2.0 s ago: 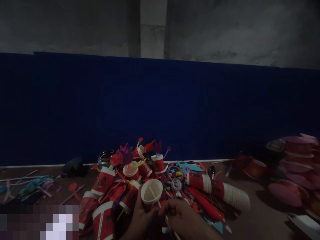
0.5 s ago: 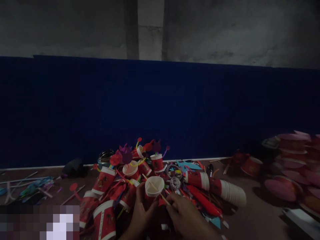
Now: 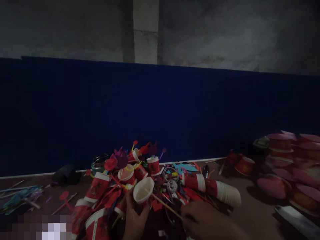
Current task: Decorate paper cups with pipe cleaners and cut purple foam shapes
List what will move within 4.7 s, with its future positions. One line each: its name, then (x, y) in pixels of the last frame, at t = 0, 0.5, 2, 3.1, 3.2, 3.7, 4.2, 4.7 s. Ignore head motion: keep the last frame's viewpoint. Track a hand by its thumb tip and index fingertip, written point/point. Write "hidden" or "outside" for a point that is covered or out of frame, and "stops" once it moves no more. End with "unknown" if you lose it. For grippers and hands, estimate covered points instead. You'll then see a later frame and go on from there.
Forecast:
red paper cup with white interior: (143, 194) (149, 201) (166, 211) stops
left hand: (148, 199)/(136, 187) (157, 211)/(143, 190) (153, 203)/(152, 191) (159, 210)/(160, 206) (159, 210)/(160, 206) (157, 209)/(160, 205) stops

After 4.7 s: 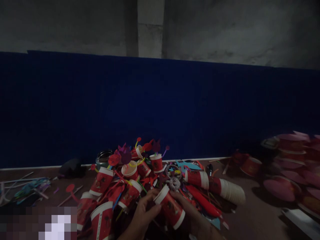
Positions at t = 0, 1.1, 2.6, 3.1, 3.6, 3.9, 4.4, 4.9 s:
red paper cup with white interior: (170, 207) (169, 207) (159, 201) (159, 204) stops
left hand: (160, 206)/(164, 200) (160, 205)/(162, 194) (164, 209)/(146, 179) (161, 210)/(148, 181) (158, 209)/(152, 184) (158, 209)/(152, 185) (156, 210)/(154, 187) (154, 209)/(155, 191)

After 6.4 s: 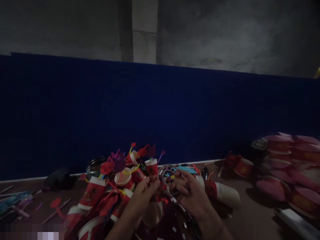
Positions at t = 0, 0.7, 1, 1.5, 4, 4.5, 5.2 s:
white tape roll: (170, 179) (176, 173) (172, 178) (166, 181) hidden hidden hidden
red cup decorated with purple foam shapes: (151, 167) (151, 167) (151, 167) (151, 167) (152, 168) (158, 162) (143, 190)
left hand: (162, 181)/(162, 177) (171, 216)/(182, 217) (160, 185)/(161, 173) (157, 180)/(159, 177) (151, 215)/(152, 185) (140, 179)/(140, 171) (136, 192)/(140, 183)
right hand: (177, 169)/(179, 175) (187, 165)/(190, 171) (183, 167)/(185, 175) (175, 180)/(174, 190) (157, 176)/(156, 167) (155, 168)/(159, 162) (151, 168)/(152, 165)

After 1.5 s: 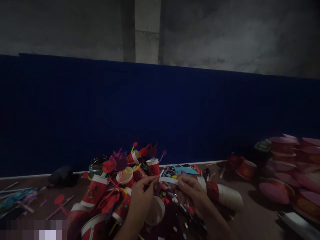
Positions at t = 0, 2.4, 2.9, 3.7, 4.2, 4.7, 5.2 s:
red cup decorated with purple foam shapes: (153, 167) (153, 168) (159, 163) (145, 190) stops
left hand: (158, 180)/(160, 177) (153, 214)/(154, 185) (141, 178)/(142, 171) (137, 191)/(142, 183) (135, 194)/(137, 186) stops
right hand: (177, 180)/(175, 190) (158, 176)/(157, 167) (156, 168)/(160, 162) (152, 168)/(153, 165) (146, 168)/(148, 164) (147, 170)/(148, 166) (160, 164)/(160, 165)

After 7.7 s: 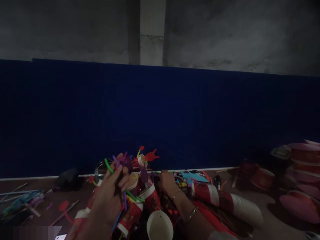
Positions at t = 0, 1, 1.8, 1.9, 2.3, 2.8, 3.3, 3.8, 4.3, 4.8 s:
bunch of colorful pipe cleaners: (120, 180) (144, 187) (152, 186) (152, 189) (152, 187) (151, 185) (151, 186) (147, 187) (164, 198) (161, 194)
yellow pipe cleaner: hidden (175, 164) (153, 186) (154, 189) (155, 188) (156, 186) (156, 188) (168, 173) (183, 225) (174, 216)
left hand: (124, 168)/(123, 163) (144, 176)/(143, 170) (155, 180)/(154, 173) (151, 178)/(150, 171) (149, 178)/(147, 173) (149, 179)/(147, 174) (150, 178)/(149, 172) (151, 178)/(152, 172) (184, 205)/(182, 203) (173, 188)/(177, 192)
right hand: (159, 179)/(160, 178) (179, 178)/(177, 181) (163, 208)/(161, 200) (161, 207)/(159, 204) (166, 191)/(164, 207) (165, 192)/(164, 201) (165, 194)/(164, 197) (189, 182)/(187, 181) (180, 201)/(183, 208) (176, 184)/(171, 179)

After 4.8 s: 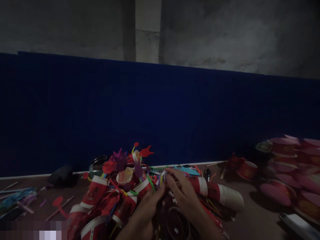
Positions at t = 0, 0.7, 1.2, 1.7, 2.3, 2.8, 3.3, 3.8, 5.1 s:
bunch of colorful pipe cleaners: (154, 187) (147, 189) (145, 185) (146, 202) (166, 192) (165, 191) stops
yellow pipe cleaner: (165, 205) (154, 194) hidden hidden hidden hidden hidden hidden hidden
left hand: (165, 180)/(169, 184) (138, 168)/(141, 172) (143, 175)/(145, 174) (153, 187)/(160, 193) (167, 187)/(170, 181) (172, 189)/(176, 192) (172, 189)/(173, 192) (172, 190)/(173, 192) (172, 189)/(170, 201)
right hand: (168, 176)/(163, 173) (154, 200)/(152, 203) (165, 183)/(161, 181) (168, 181)/(165, 183) (170, 184)/(166, 185) (167, 182)/(160, 174) (166, 181)/(160, 178) (165, 184)/(158, 177) (164, 186)/(157, 180)

